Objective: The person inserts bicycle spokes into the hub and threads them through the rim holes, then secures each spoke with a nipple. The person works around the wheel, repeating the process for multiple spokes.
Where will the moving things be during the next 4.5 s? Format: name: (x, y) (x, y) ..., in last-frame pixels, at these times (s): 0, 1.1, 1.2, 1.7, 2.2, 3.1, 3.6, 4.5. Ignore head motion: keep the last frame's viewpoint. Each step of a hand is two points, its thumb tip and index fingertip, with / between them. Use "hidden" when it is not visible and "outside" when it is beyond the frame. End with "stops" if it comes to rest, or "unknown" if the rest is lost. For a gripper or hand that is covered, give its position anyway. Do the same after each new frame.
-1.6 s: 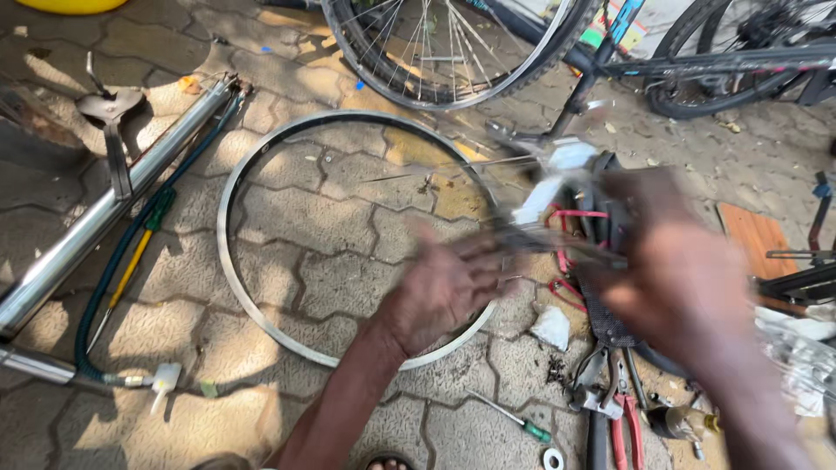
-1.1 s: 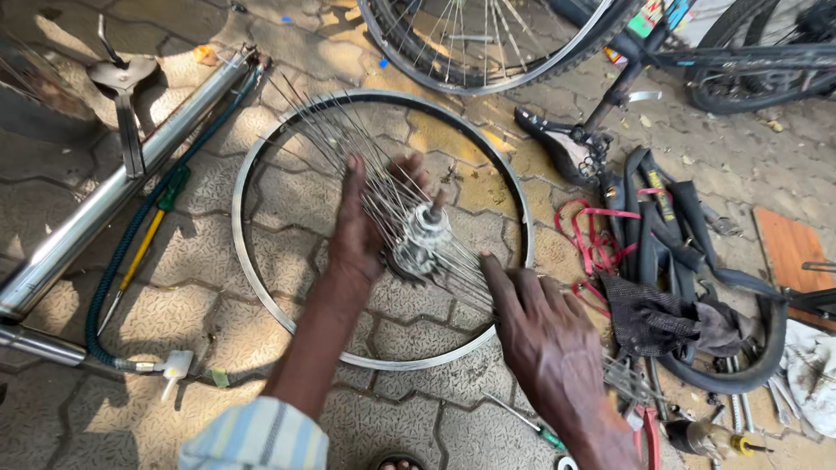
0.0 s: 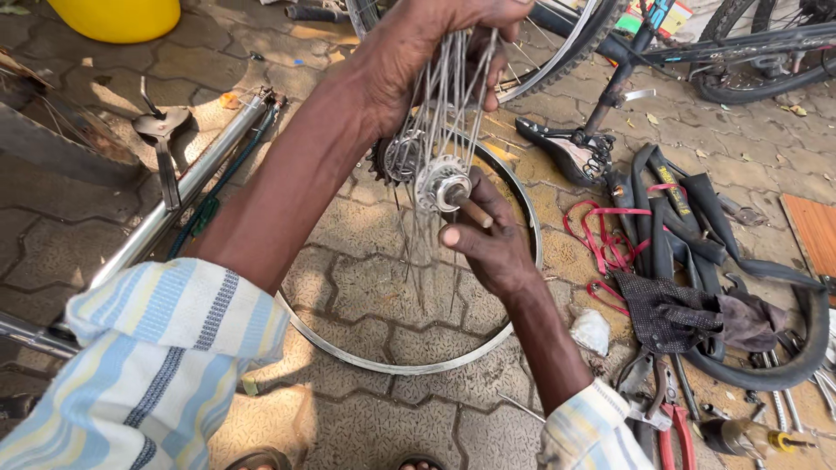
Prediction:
silver bicycle hub with spokes: (425, 172) (407, 226) (412, 228) (421, 223) (433, 216) (425, 217) (428, 212) (433, 213)
left hand: (510, 13)/(504, 40) (361, 151)/(377, 151) (366, 156)/(377, 160) (427, 186)/(386, 190) (434, 265)/(423, 254) (443, 239)/(447, 243) (446, 237)/(448, 236) (397, 223)/(407, 220)
right hand: (440, 234)/(443, 181) (429, 345)/(422, 364) (428, 343)/(422, 359) (446, 326)/(432, 338) (454, 309)/(437, 312) (435, 323)/(423, 321) (459, 294)/(461, 277) (440, 310)/(451, 281)

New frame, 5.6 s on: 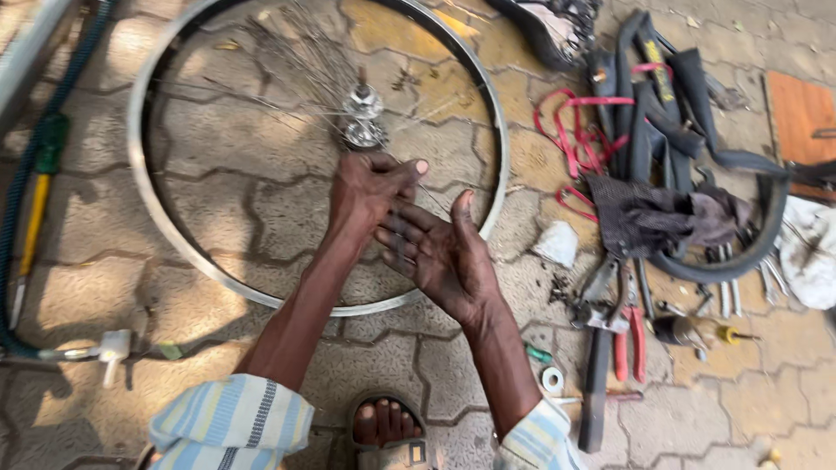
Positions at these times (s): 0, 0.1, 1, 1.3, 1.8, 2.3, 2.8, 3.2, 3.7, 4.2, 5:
silver and black bicycle rim: (319, 146) (319, 146) (350, 159) (368, 124) (325, 142) (326, 142) (326, 143) (327, 147) (329, 147) (329, 146) (320, 155)
left hand: (423, 170)/(409, 185) (420, 173)/(401, 186) (407, 175)/(397, 176) (404, 166)/(404, 166) (434, 192)/(426, 190) (448, 190)/(436, 188) (452, 196)/(440, 191) (449, 196)/(439, 188) (449, 195)/(438, 189) (451, 194)/(440, 190) (432, 276)/(432, 283)
right hand: (471, 192)/(388, 201) (460, 210)/(394, 214) (487, 261)/(511, 248) (532, 193)/(552, 167) (526, 225)/(538, 195) (613, 238)/(543, 217) (600, 233)/(547, 214) (602, 235)/(546, 217) (599, 231)/(547, 215) (599, 234)/(550, 216) (521, 249)/(518, 226)

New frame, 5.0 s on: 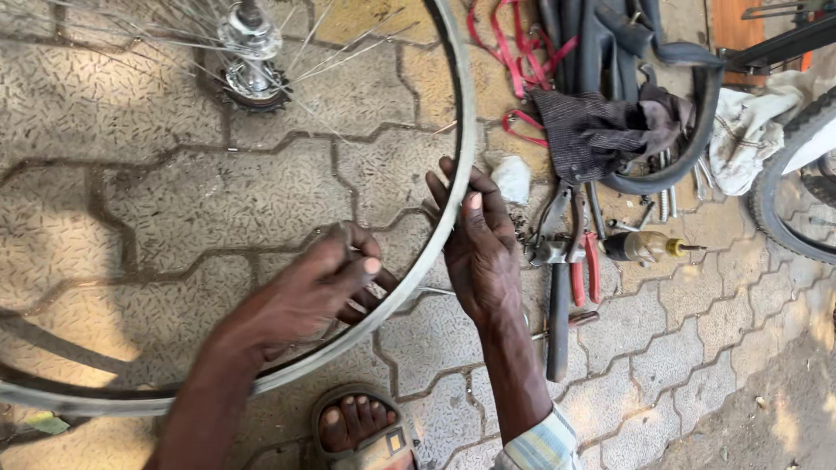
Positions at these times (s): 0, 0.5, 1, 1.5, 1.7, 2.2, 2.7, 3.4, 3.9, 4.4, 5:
silver and black bicycle rim: (176, 131) (152, 125) (153, 124) (143, 137) (143, 135) (141, 133) (144, 131) (149, 125) (147, 123) (149, 129) (153, 133)
left hand: (377, 260)/(378, 264) (372, 248)/(375, 255) (370, 245)/(372, 254) (362, 247)/(363, 247) (361, 246)/(360, 247) (362, 243)/(360, 241) (362, 241)/(360, 242) (362, 239)/(361, 242) (362, 245)/(362, 248) (365, 234)/(359, 252) (371, 245)/(369, 243)
right hand: (475, 206)/(468, 177) (508, 232)/(497, 223) (500, 225)/(500, 224) (543, 222)/(547, 218) (535, 223)/(532, 215) (448, 225)/(444, 220) (445, 228)/(448, 215) (464, 207)/(449, 209) (456, 219)/(457, 210) (461, 209)/(450, 205) (473, 202)/(470, 197)

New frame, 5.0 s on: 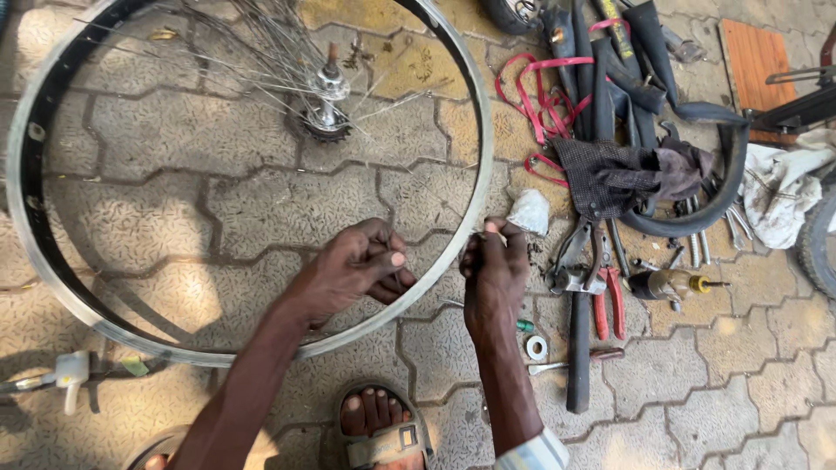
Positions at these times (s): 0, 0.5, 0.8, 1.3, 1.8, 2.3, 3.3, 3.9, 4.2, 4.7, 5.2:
silver bicycle hub with spokes: (329, 102) (329, 101) (327, 102) (335, 103) (346, 114) (347, 115) (339, 112) (333, 108) stops
silver and black bicycle rim: (249, 157) (242, 165) (248, 161) (239, 173) (250, 186) (249, 184) (262, 169) (260, 164) stops
left hand: (401, 255)/(400, 255) (411, 250)/(405, 255) (415, 267)/(412, 255) (425, 247)/(425, 256) (439, 269)/(435, 265) (447, 267)/(442, 258) (471, 229)/(442, 203) (465, 227)/(451, 230) stops
right hand: (493, 228)/(492, 225) (489, 231)/(485, 225) (487, 231)/(491, 224) (498, 227)/(502, 224) (523, 239)/(504, 245) (504, 272)/(497, 260) (514, 267)/(501, 262) (486, 271)/(491, 260) (484, 266)/(485, 259) (484, 271)/(488, 264) (491, 265)/(486, 260)

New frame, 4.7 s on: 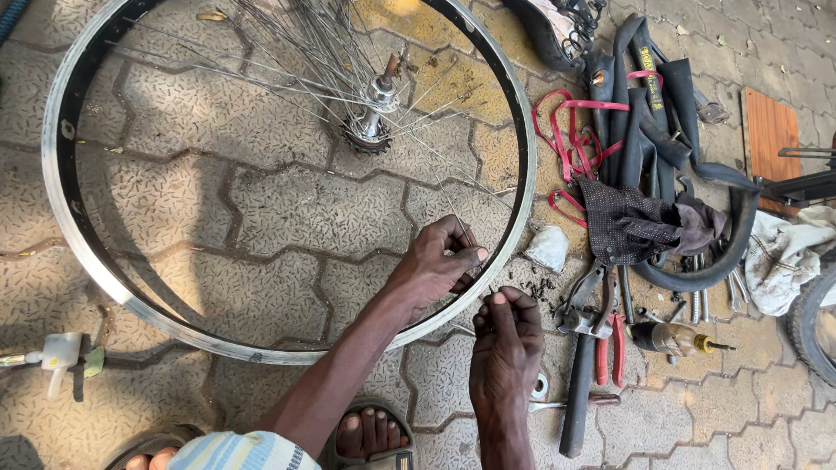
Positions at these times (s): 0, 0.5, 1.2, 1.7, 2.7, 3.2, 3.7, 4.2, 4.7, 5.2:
silver bicycle hub with spokes: (374, 112) (373, 112) (373, 113) (372, 115) (355, 113) (353, 120) (354, 114) (350, 113) (348, 119) (351, 125)
silver and black bicycle rim: (289, 154) (291, 154) (282, 153) (307, 157) (334, 150) (335, 150) (338, 163) (337, 167) (310, 157) (300, 157)
left hand: (487, 256)/(469, 252) (489, 257)/(469, 257) (482, 234)/(468, 252) (472, 228)/(461, 247) (318, 113)/(331, 94) (311, 132)/(308, 135) (360, 166)/(368, 174) (326, 169)/(351, 169) (443, 247)/(435, 247) (484, 254)/(486, 269)
right hand: (502, 300)/(507, 293) (509, 294)/(504, 288) (503, 289)/(506, 281) (502, 287)/(470, 278) (480, 263)/(477, 251) (482, 261)/(478, 251) (507, 255)/(500, 237) (516, 245)/(511, 225) (516, 243)/(510, 224) (530, 276)/(527, 259)

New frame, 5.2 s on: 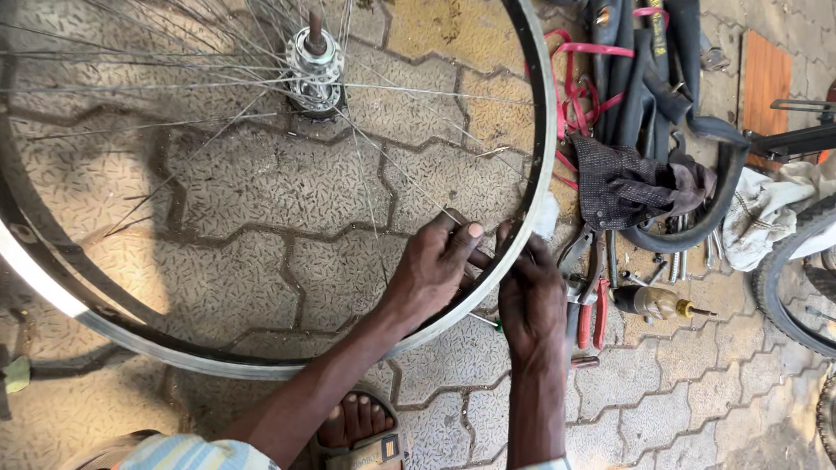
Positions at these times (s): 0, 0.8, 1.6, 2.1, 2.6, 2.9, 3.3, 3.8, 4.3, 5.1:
silver and black bicycle rim: (255, 111) (254, 116) (256, 123) (257, 119) (256, 118) (255, 120) (251, 118) (233, 108) (239, 120) (248, 140)
left hand: (474, 227)/(474, 238) (484, 238)/(473, 264) (464, 223)/(443, 232) (462, 225)/(436, 212) (460, 219)/(442, 219) (459, 222)/(454, 237) (455, 211)/(451, 240) (376, 193)/(334, 176) (455, 234)/(450, 233) (464, 246)/(457, 255)
right hand: (522, 246)/(518, 227) (520, 269)/(515, 261) (493, 264)/(496, 253) (503, 255)/(496, 248) (498, 247)/(496, 241) (497, 249)/(498, 242) (500, 248)/(497, 243) (499, 240)/(503, 228) (532, 266)/(517, 254) (534, 281)/(528, 269)

